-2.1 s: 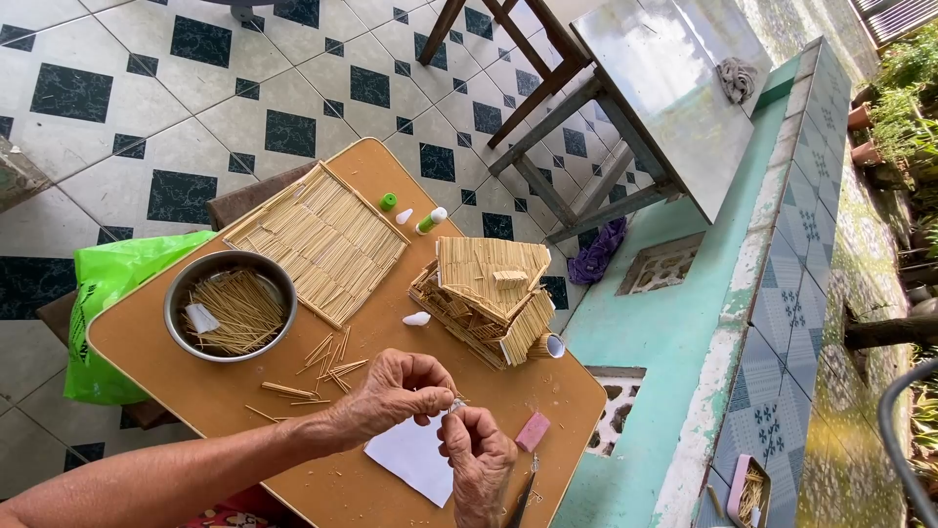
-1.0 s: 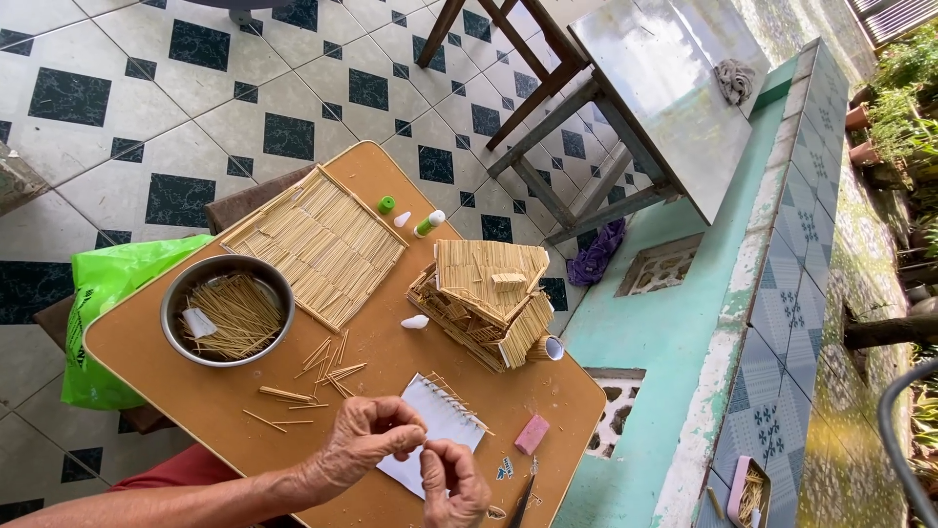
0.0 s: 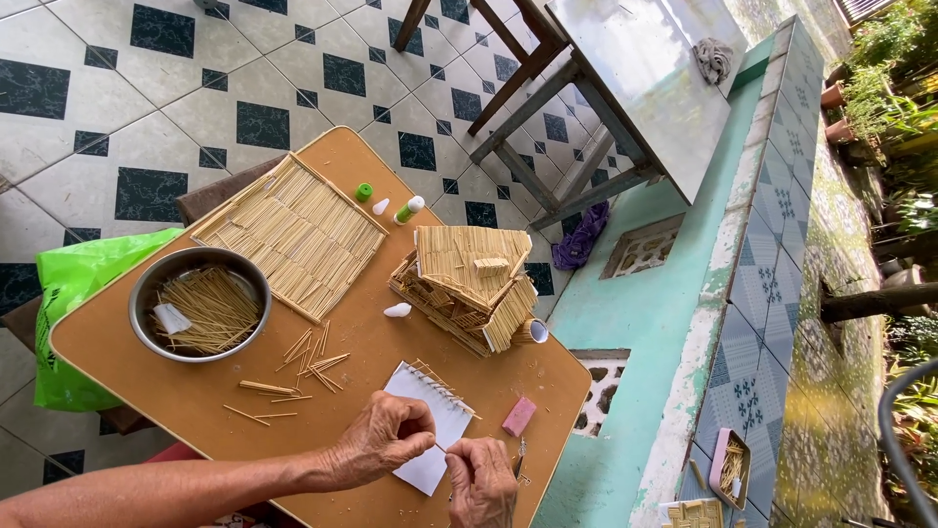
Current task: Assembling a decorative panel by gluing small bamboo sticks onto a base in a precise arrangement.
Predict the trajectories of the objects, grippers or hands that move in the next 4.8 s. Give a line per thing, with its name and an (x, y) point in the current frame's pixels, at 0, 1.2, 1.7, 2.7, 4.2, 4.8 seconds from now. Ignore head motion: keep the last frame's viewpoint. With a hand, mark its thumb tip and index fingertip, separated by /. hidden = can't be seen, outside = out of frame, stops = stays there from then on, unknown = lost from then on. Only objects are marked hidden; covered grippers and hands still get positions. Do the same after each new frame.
white paper with bamboo stick fence glued along its edge: (421, 424) (404, 448) (410, 444) (403, 417) (393, 414) (388, 414)
short thin bamboo stick: (441, 447) (498, 413) (472, 410) hidden hidden hidden
left hand: (429, 438)/(424, 446) (468, 389)/(458, 398) (461, 392)/(455, 393) (398, 480)/(434, 446) (356, 465)/(354, 467) (347, 471)/(342, 474)
right hand: (451, 452)/(453, 454) (504, 428)/(497, 423) (484, 430)/(479, 425) (503, 441)/(499, 439) (401, 454)/(438, 442) (415, 459)/(440, 447)

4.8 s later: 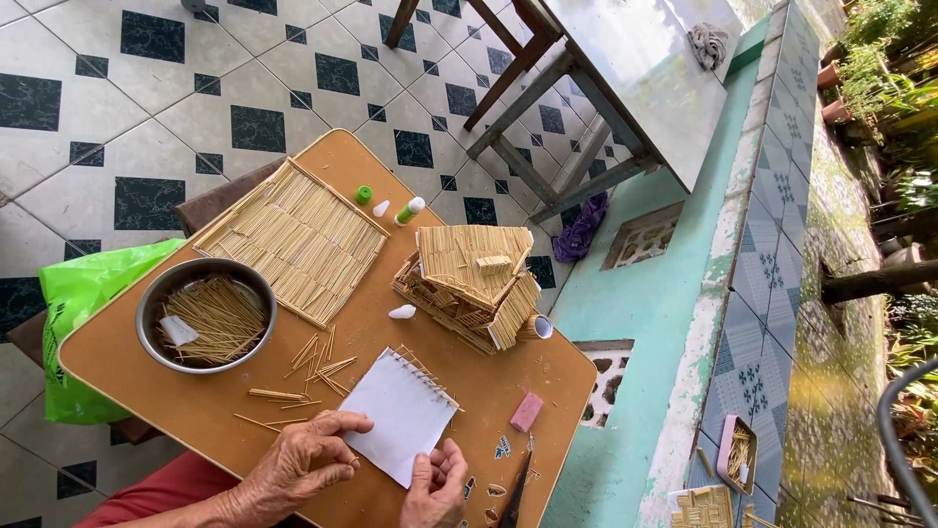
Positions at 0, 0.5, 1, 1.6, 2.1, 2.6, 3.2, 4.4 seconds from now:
white paper with bamboo stick fence glued along its edge: (397, 415) (416, 421) (479, 384) (440, 345) (438, 330) (439, 331) (437, 350) (422, 391)
short thin bamboo stick: hidden hidden (425, 382) (379, 354) (372, 339) (366, 338) (376, 352) (414, 432)
left hand: (358, 471)/(353, 474) (364, 460)/(359, 458) (433, 402)/(438, 405) (387, 372)/(392, 378) (382, 358)/(391, 364) (374, 357)/(387, 359) (382, 373)/(393, 374) (413, 448)/(413, 452)
right hand: (424, 455)/(448, 443) (460, 447)/(455, 452) (570, 425)/(543, 401) (436, 411)/(451, 416) (439, 408)/(441, 413) (432, 398)/(442, 384) (345, 432)/(392, 400) (454, 435)/(459, 426)

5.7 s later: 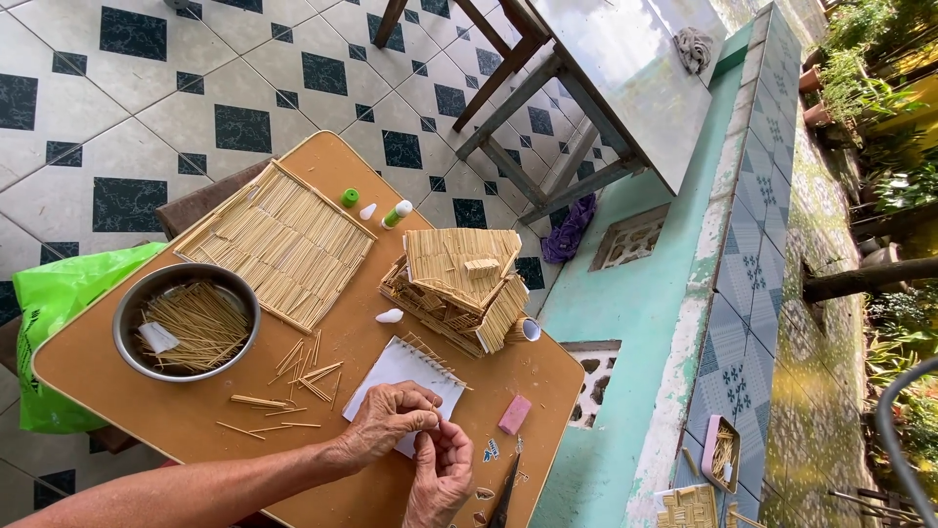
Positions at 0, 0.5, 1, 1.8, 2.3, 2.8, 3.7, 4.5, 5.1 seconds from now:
left hand: (435, 419)/(437, 422) (431, 415)/(438, 417) (421, 412)/(438, 409) (417, 417)/(436, 417) (429, 419)/(444, 418) (458, 379)/(464, 385) (465, 377)/(462, 380) stops
right hand: (424, 434)/(440, 423) (426, 434)/(435, 429) (446, 413)/(441, 424) (448, 402)/(447, 411) (445, 411)/(446, 421) (428, 427)/(429, 431) (430, 423)/(429, 427) stops

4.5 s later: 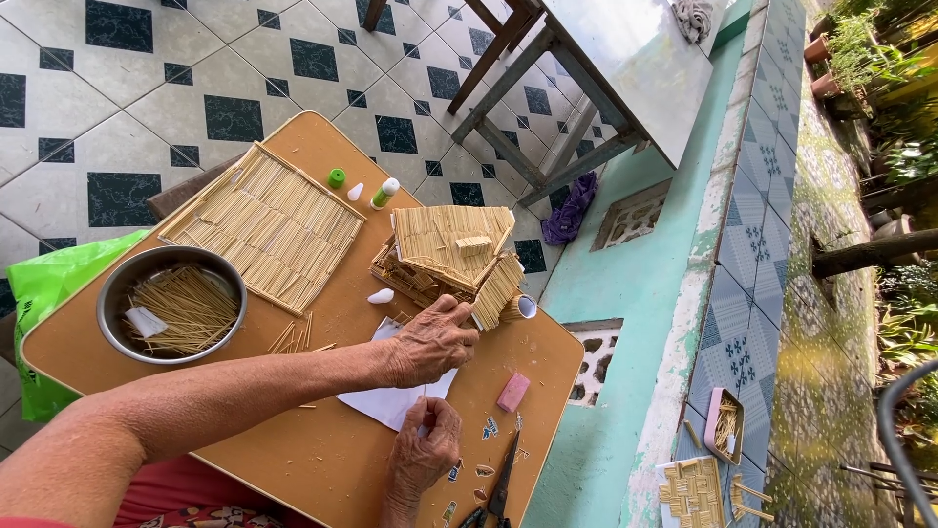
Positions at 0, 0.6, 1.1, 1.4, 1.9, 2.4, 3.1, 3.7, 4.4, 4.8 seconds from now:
left hand: (454, 353)/(458, 354) (454, 354)/(453, 352) (449, 350)/(452, 355) (450, 350)/(451, 352) (460, 365)/(460, 366) (453, 352)/(450, 360) (454, 353)/(453, 355) (440, 343)/(436, 351) (458, 355)/(452, 361) (450, 352)/(448, 358)
right hand: (426, 402)/(424, 407) (431, 403)/(431, 406) (462, 401)/(452, 408) (454, 390)/(444, 403) (441, 397)/(436, 411) stops

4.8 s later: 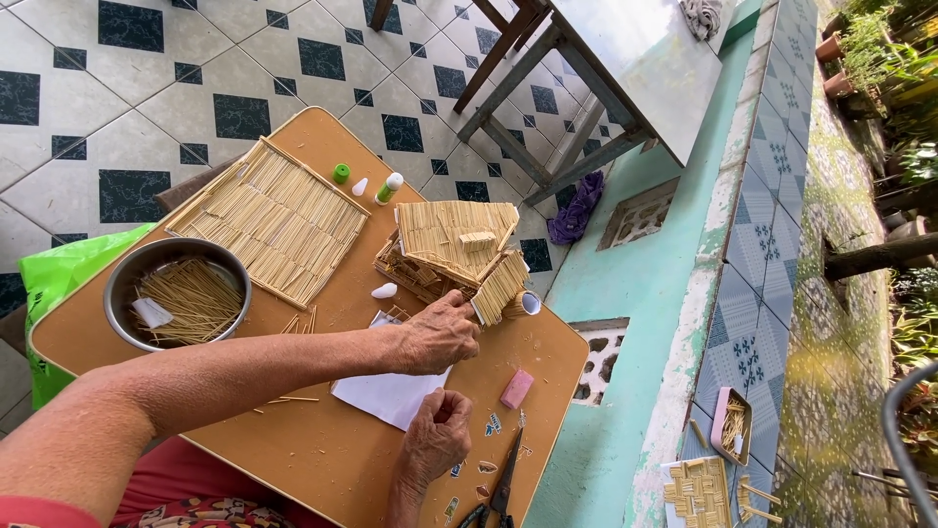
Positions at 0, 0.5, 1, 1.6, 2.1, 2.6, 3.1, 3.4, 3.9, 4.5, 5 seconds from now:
short thin bamboo stick: hidden hidden (467, 381) (441, 353) (442, 351) (456, 337) (441, 336) (437, 340) stops
left hand: (454, 347)/(452, 354) (413, 390)/(427, 392) (393, 410)/(419, 386) (402, 408)/(411, 389) stops
right hand: (441, 395)/(440, 402) (436, 400)/(439, 403) (461, 398)/(453, 398) (444, 354)/(442, 353) (448, 355)/(444, 351) (464, 347)/(468, 347) (451, 342)/(453, 344) stops

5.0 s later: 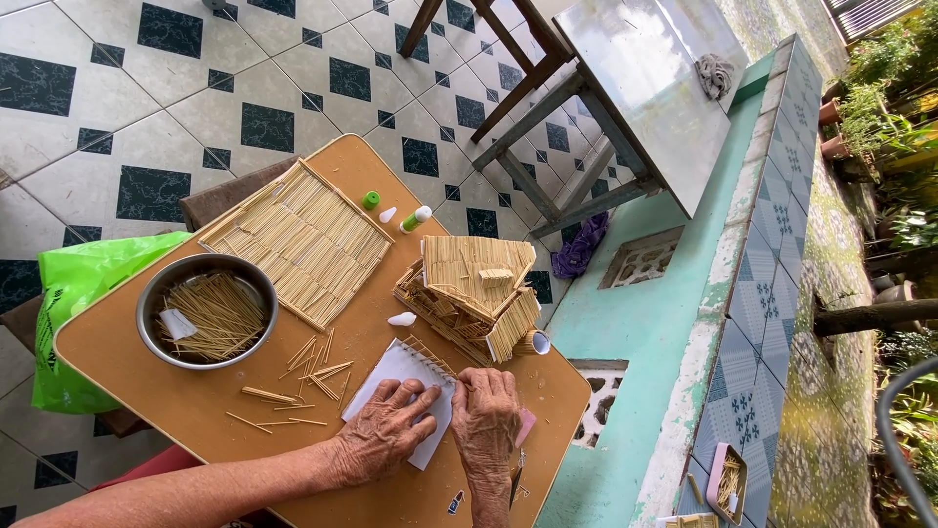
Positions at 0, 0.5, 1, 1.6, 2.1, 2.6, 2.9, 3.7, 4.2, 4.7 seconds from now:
short thin bamboo stick: (447, 373) (448, 372) (448, 372) (448, 372) (448, 372) (447, 359) (447, 359) (447, 362) (461, 367) (473, 390)
left hand: (409, 437)/(423, 420) (408, 439)/(421, 421) (409, 437)/(423, 420) (409, 438)/(422, 419) (409, 437)/(423, 420) (395, 441)/(417, 426) (382, 453)/(410, 436) stops
right hand: (462, 383)/(462, 379) (462, 382)/(461, 379) (463, 381)/(462, 379) (460, 381)/(462, 378) (466, 388)/(465, 379) (488, 407)/(487, 402) (477, 388)/(474, 384) (439, 368)/(447, 378) (454, 372)/(451, 383) (492, 384)/(486, 387)

